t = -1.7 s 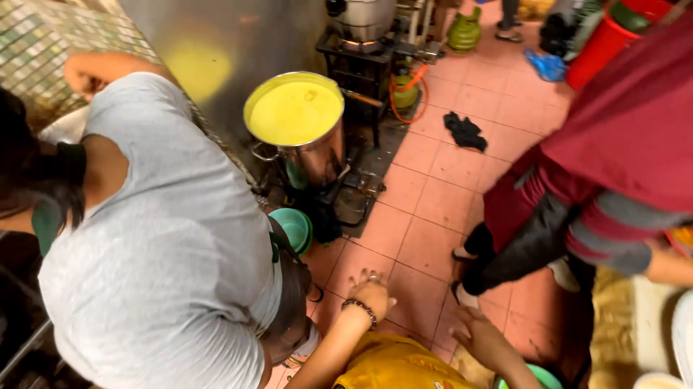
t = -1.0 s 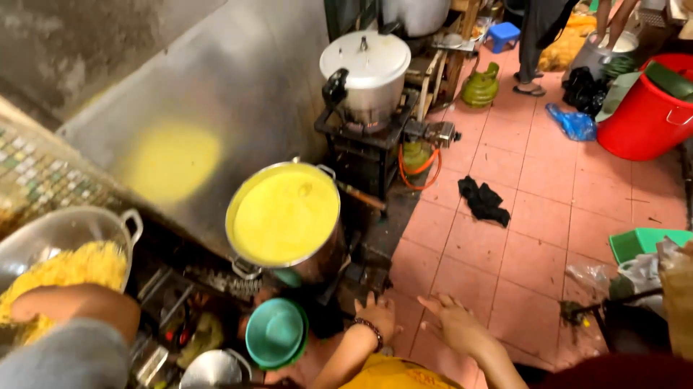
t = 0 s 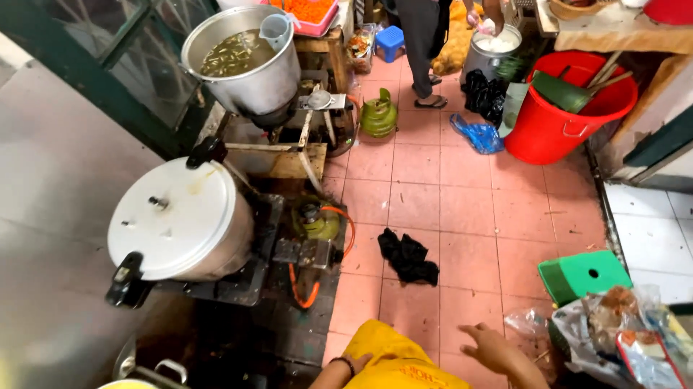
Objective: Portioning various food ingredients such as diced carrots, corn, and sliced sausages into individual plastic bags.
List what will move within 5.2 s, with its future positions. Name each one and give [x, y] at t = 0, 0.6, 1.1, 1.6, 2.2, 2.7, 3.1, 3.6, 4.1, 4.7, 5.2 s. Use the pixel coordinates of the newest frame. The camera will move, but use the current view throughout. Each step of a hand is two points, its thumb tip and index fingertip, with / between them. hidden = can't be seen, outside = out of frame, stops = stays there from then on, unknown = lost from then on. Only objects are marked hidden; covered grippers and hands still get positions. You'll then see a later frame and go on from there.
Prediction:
left hand: [375, 360]/[357, 348] [393, 214]/[388, 219] [405, 145]/[402, 151] [367, 102]/[363, 105] [334, 43]/[332, 47] [331, 31]/[330, 36] outside/[338, 4] outside/[334, 1] outside outside outside

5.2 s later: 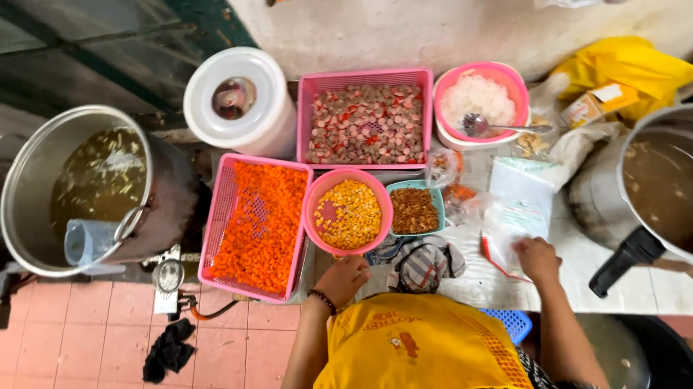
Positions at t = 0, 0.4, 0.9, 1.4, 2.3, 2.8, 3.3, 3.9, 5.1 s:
metal serving spoon: [499, 128] [499, 128] [499, 128] [499, 128] [492, 131] [502, 98] [277, 178] [290, 218] [269, 220]
small clear plastic bag: [502, 219] [435, 239] [400, 239] [398, 253] [344, 243] [225, 278] [130, 325] [187, 259] [136, 316]
left hand: [367, 274]/[362, 269] [421, 270]/[419, 256] [393, 250]/[384, 257] [373, 243]/[379, 240] [324, 243]/[320, 237] [221, 295]/[216, 284] [145, 340]/[107, 342] [204, 270]/[188, 260] [140, 334]/[121, 314]
right hand: [520, 245]/[521, 245] [457, 235]/[458, 236] [422, 236]/[421, 233] [429, 230]/[410, 237] [489, 152]/[502, 136] [517, 138]/[519, 132] [280, 203]/[276, 192] [293, 248]/[292, 234] [276, 238]/[271, 230]

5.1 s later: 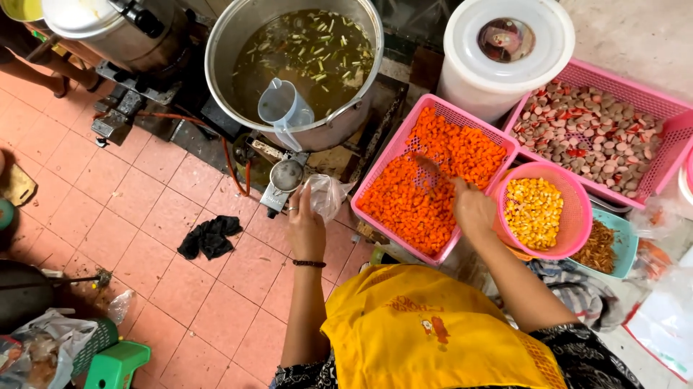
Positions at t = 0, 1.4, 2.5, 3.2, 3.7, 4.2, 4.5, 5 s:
metal serving spoon: [436, 172] [425, 206] [428, 195] [432, 192] [422, 174] [406, 214] [418, 204] [430, 194]
small clear plastic bag: [325, 196] [356, 197] [371, 188] [381, 183] [374, 180] [360, 180] [364, 187] [359, 192]
left hand: [310, 213]/[307, 186] [350, 210]/[345, 190] [365, 203]/[362, 179] [373, 201]/[374, 175] [373, 197]/[359, 169] [356, 191]/[345, 169] [361, 198]/[354, 172] [346, 191]/[349, 184]
right hand: [458, 192]/[453, 182] [445, 212]/[439, 210] [456, 203]/[451, 200] [456, 201]/[451, 198] [450, 184]/[444, 178] [418, 213]/[413, 213] [434, 210]/[428, 209] [451, 204]/[444, 201]

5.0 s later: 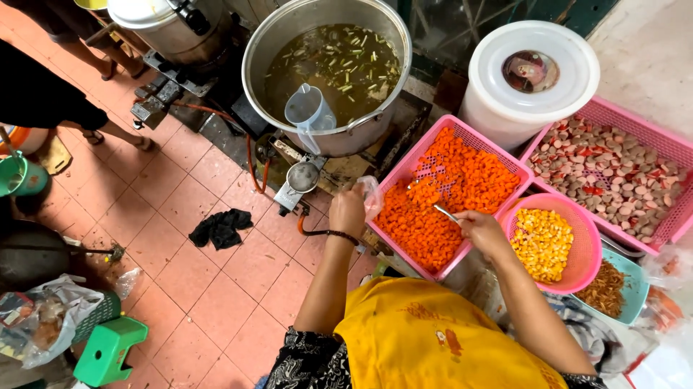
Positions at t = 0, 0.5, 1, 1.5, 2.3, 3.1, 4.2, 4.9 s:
metal serving spoon: [439, 207] [415, 188] [422, 222] [430, 222] [415, 210] [539, 250] [596, 198] [571, 196]
small clear plastic bag: [369, 198] [392, 186] [370, 193] [372, 196] [395, 199] [477, 211] [485, 214] [543, 171]
left hand: [357, 195]/[361, 189] [377, 191]/[379, 170] [357, 193]/[353, 178] [357, 197]/[368, 184] [380, 203]/[387, 178] [455, 214]/[472, 189] [474, 222]/[481, 192] [532, 179]/[540, 151]
right hand: [459, 221]/[452, 218] [450, 214]/[440, 199] [440, 230]/[435, 226] [446, 234]/[438, 230] [432, 234]/[430, 223] [561, 271]/[557, 265] [624, 230]/[617, 220] [582, 202]/[575, 199]

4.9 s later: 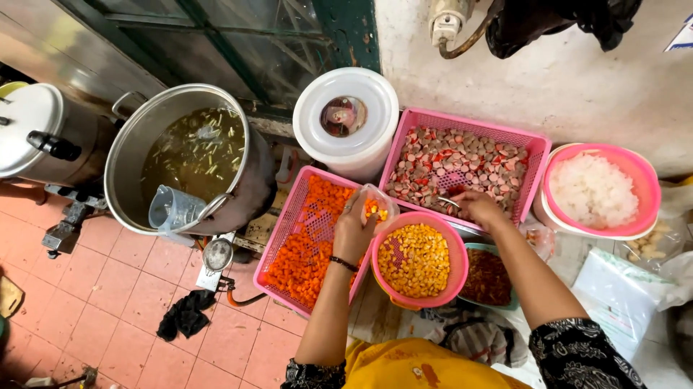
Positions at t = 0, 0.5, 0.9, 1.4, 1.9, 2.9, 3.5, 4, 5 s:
metal serving spoon: [446, 200] [453, 192] [451, 190] [443, 192] [464, 218] [519, 287] [533, 236] [573, 204] [483, 244]
small clear plastic bag: [376, 206] [372, 208] [372, 210] [373, 213] [367, 214] [438, 260] [430, 254] [424, 251] [423, 250]
left hand: [370, 215]/[366, 190] [365, 218]/[363, 199] [371, 218]/[360, 193] [373, 224]/[362, 193] [368, 226]/[355, 196] [429, 269]/[435, 239] [420, 261]/[429, 233] [412, 254]/[422, 231] [413, 254]/[420, 230]
right hand: [456, 203]/[451, 201] [471, 200]/[465, 197] [473, 202]/[466, 197] [469, 205]/[460, 199] [495, 248]/[490, 237] [540, 309]/[534, 301] [566, 268]/[561, 256] [591, 219]/[587, 215] [514, 276]/[506, 266]

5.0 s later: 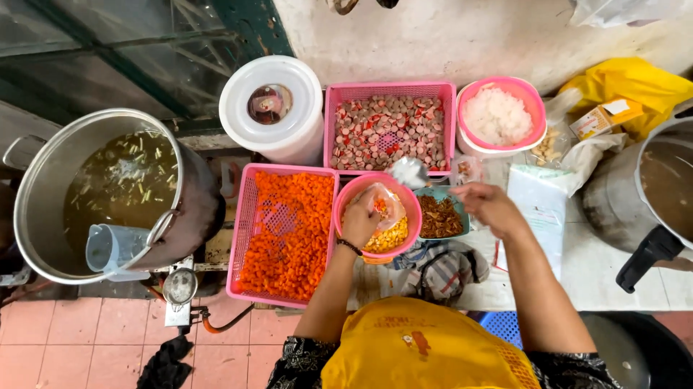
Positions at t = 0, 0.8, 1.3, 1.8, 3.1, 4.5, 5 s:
metal serving spoon: [431, 183] [678, 159] [654, 192] [644, 187] [657, 193] outside outside
small clear plastic bag: [383, 205] [407, 209] [521, 203] [556, 201] [567, 198] [512, 169] [489, 175]
left hand: [376, 212]/[375, 189] [397, 219]/[398, 190] [500, 211]/[507, 180] [540, 205]/[552, 175] [552, 201]/[564, 172] [498, 169]/[501, 147] [520, 246]/[517, 244]
right hand: [463, 200]/[455, 194] outside [663, 190]/[671, 190] [664, 196]/[655, 190] outside/[681, 203] outside [680, 240]/[681, 236]

